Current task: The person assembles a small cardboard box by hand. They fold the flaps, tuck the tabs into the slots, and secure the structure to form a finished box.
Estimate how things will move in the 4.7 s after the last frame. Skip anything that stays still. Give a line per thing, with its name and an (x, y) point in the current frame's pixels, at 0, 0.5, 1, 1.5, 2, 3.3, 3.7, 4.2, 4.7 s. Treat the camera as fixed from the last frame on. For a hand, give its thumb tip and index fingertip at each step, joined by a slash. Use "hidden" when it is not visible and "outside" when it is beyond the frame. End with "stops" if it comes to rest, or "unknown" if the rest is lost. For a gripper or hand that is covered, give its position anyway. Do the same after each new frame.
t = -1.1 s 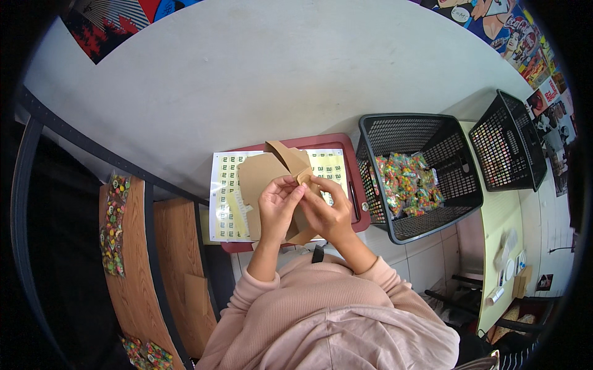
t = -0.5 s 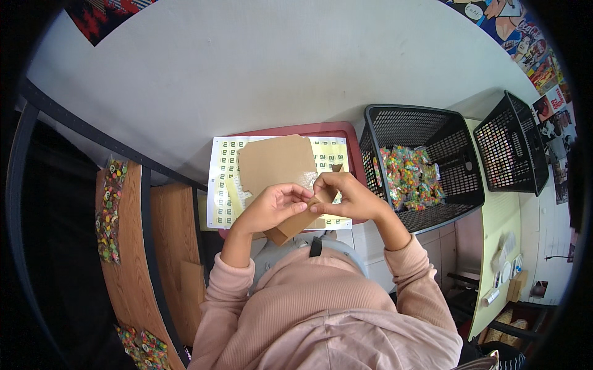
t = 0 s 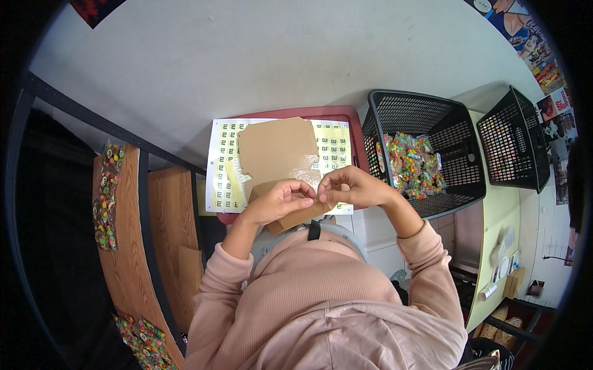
partly folded brown cardboard box: (289, 207) (290, 206) (290, 196) (286, 194) (292, 195) (290, 200) (288, 203) (291, 197) (290, 170)
left hand: (313, 202)/(316, 199) (317, 206)/(320, 203) (320, 208)/(320, 203) (318, 204)/(317, 199) (316, 200)/(315, 198) (320, 212)/(316, 191) (318, 218)/(315, 194) (312, 202)/(309, 195) (316, 227)/(319, 224)
right hand: (322, 200)/(320, 198) (328, 208)/(326, 204) (332, 207)/(330, 203) (329, 203)/(327, 199) (326, 207)/(321, 192) (327, 208)/(314, 178) (324, 208)/(311, 175) (329, 202)/(332, 159) (337, 169)/(348, 145)

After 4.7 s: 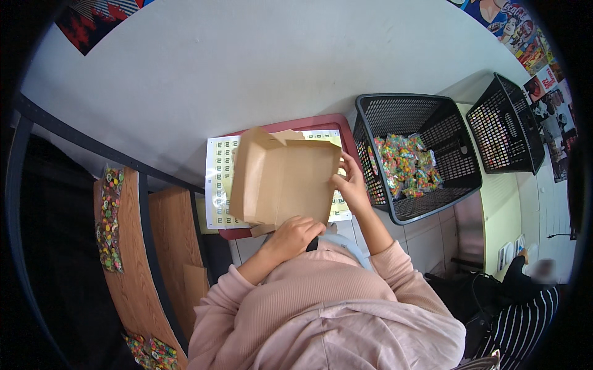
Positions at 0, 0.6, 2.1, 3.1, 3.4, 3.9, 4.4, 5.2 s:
partly folded brown cardboard box: (285, 182) (278, 187) (300, 181) (308, 209) (307, 209) (305, 206) (309, 196) (312, 177)
left hand: (315, 235)/(318, 232) (283, 172)/(304, 168) (316, 182)/(339, 179) (308, 206)/(302, 189) (306, 204)/(300, 187) (301, 198)/(302, 188) (301, 195)/(300, 188) (295, 176)/(295, 181)
right hand: (330, 176)/(339, 153) (334, 177)/(339, 162) (322, 157)/(323, 153) (324, 195)/(321, 185) (321, 193)/(320, 183) (313, 188)/(308, 171) (311, 191)/(308, 169) (323, 180)/(321, 173)

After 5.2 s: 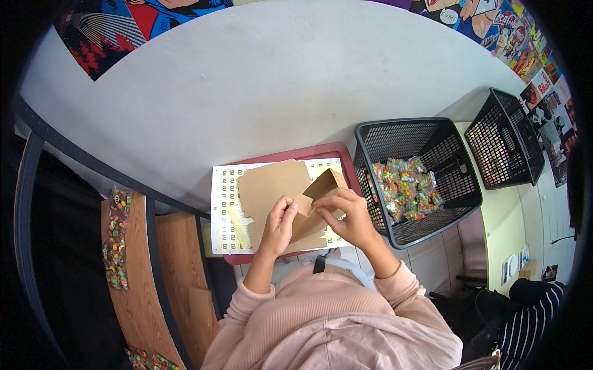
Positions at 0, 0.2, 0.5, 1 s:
partly folded brown cardboard box: (313, 209) (321, 205) (319, 215) (330, 215)
left hand: (297, 207)/(297, 213) (303, 208)/(301, 218) (312, 216)/(307, 226) (319, 218)/(317, 226)
right hand: (323, 211)/(321, 205) (326, 219)/(322, 214) (328, 230)/(325, 226) (336, 230)/(336, 227)

